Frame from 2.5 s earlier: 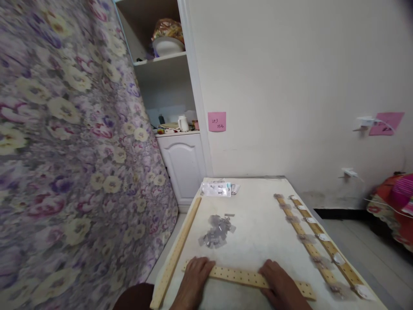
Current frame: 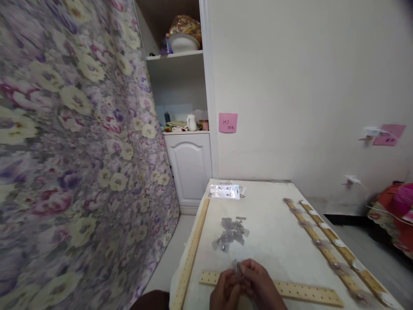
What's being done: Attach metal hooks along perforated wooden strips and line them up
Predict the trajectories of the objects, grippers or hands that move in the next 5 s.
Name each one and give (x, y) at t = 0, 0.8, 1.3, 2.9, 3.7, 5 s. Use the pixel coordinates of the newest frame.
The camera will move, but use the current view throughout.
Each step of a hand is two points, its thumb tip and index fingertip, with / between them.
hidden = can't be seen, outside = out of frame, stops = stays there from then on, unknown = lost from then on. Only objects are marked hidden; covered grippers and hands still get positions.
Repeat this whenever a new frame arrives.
metal hook with clear adhesive pad: (237, 269) (238, 285) (246, 309) (216, 285) (203, 282) (202, 280)
left hand: (237, 286)/(235, 273) (237, 295)/(235, 296) (237, 303)/(244, 304) (214, 291)/(215, 307) (203, 282)/(205, 295) (201, 281)/(205, 296)
right hand: (241, 265)/(242, 274) (242, 283)/(244, 290) (246, 289)/(245, 291) (222, 276)/(220, 277) (210, 272)/(208, 273) (209, 268)/(208, 268)

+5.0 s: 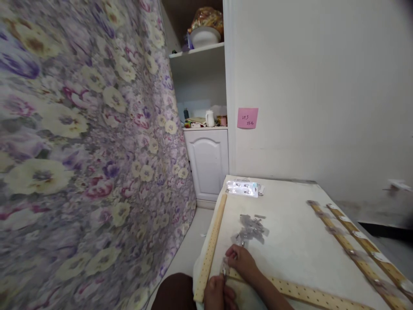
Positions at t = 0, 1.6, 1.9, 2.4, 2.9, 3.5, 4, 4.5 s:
metal hook with clear adhesive pad: hidden (255, 262) (253, 275) (256, 282) (265, 301) (262, 299) (262, 292) (253, 280)
right hand: (229, 259)/(228, 259) (260, 258)/(260, 260) (259, 274)/(260, 280) (259, 284)/(266, 292) (267, 284)/(265, 284) (265, 289)/(270, 293) (267, 282)/(269, 288) (257, 268)/(256, 270)

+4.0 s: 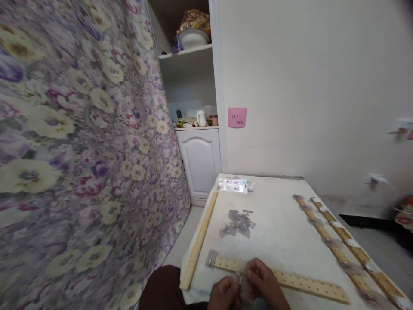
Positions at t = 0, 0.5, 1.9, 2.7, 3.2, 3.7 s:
metal hook with clear adhesive pad: (241, 278) (234, 269) (233, 268) (232, 266) stops
left hand: (239, 280)/(239, 298) (232, 267)/(235, 283) (231, 267)/(233, 282) (231, 266)/(234, 281) (229, 267)/(235, 279) (231, 267)/(236, 278)
right hand: (245, 269)/(248, 275) (239, 258)/(238, 260) (238, 258)/(238, 261) (236, 265)/(238, 261) (235, 262)/(236, 259) (259, 280)/(255, 267)

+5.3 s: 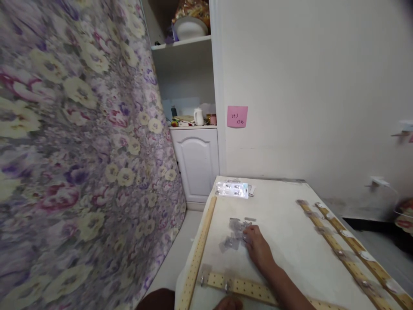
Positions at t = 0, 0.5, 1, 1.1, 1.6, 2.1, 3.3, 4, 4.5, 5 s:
metal hook with clear adhesive pad: hidden (256, 246) (270, 270) (270, 271) (259, 265) (268, 277) (277, 309) (258, 298) (256, 293) (256, 292)
metal hook with clear adhesive pad: hidden (258, 249) (272, 272) (273, 273) (279, 272) (276, 255) stops
right hand: (251, 245)/(243, 232) (261, 248)/(261, 242) (278, 265)/(272, 262) (279, 269)/(273, 265) (283, 270)/(280, 261) (285, 269)/(280, 263) (277, 293)/(281, 297) (264, 285)/(260, 283) (262, 281)/(259, 280) (261, 280)/(258, 280)

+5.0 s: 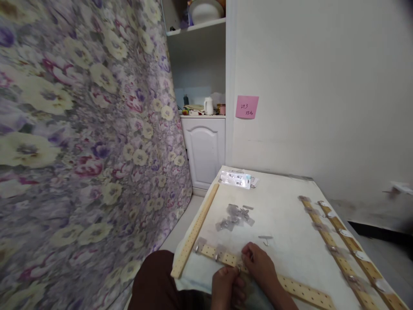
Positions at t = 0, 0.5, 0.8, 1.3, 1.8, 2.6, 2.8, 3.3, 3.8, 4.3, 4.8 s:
metal hook with clear adhesive pad: (265, 239) (265, 239) (265, 239) (265, 239) (265, 239) (265, 239) (266, 238) (265, 236) (272, 260) (276, 281) (274, 282)
right hand: (247, 257)/(245, 257) (248, 258)/(245, 256) (248, 258)/(245, 256) (246, 260)/(245, 256) (245, 262)/(244, 258) (269, 247)/(266, 247) (277, 244)/(274, 244) (273, 235)/(270, 237) (274, 258)/(276, 262) (277, 279)/(276, 282) (280, 272)/(278, 274)

